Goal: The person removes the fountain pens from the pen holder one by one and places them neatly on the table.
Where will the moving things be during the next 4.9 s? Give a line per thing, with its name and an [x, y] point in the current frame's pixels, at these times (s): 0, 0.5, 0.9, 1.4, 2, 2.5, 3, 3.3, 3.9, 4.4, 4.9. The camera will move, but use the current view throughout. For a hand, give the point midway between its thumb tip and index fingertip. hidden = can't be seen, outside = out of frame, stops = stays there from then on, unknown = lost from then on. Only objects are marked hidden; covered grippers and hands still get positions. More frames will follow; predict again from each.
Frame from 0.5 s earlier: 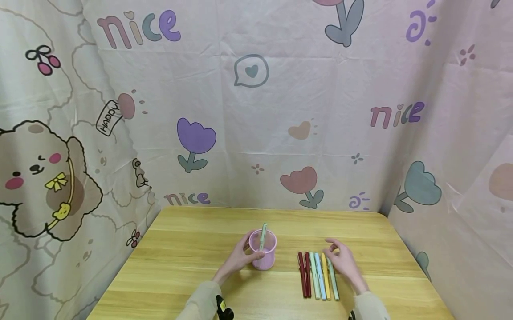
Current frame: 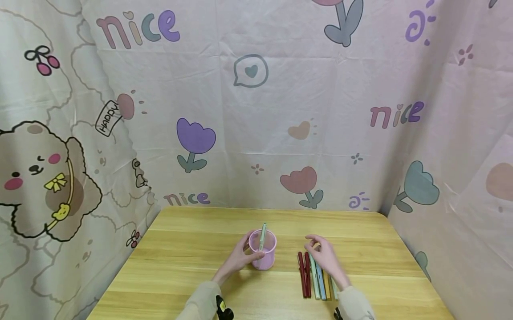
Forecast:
light green fountain pen: [263, 237] [263, 237] [263, 237] [262, 239] [263, 241] [267, 239] [271, 236] [275, 231] [292, 224] [316, 228] [333, 241]
right hand: [301, 244] [277, 237] [263, 233] [257, 233] [260, 238] [264, 236] [271, 230] [277, 225] [297, 221] [316, 228] [331, 234]

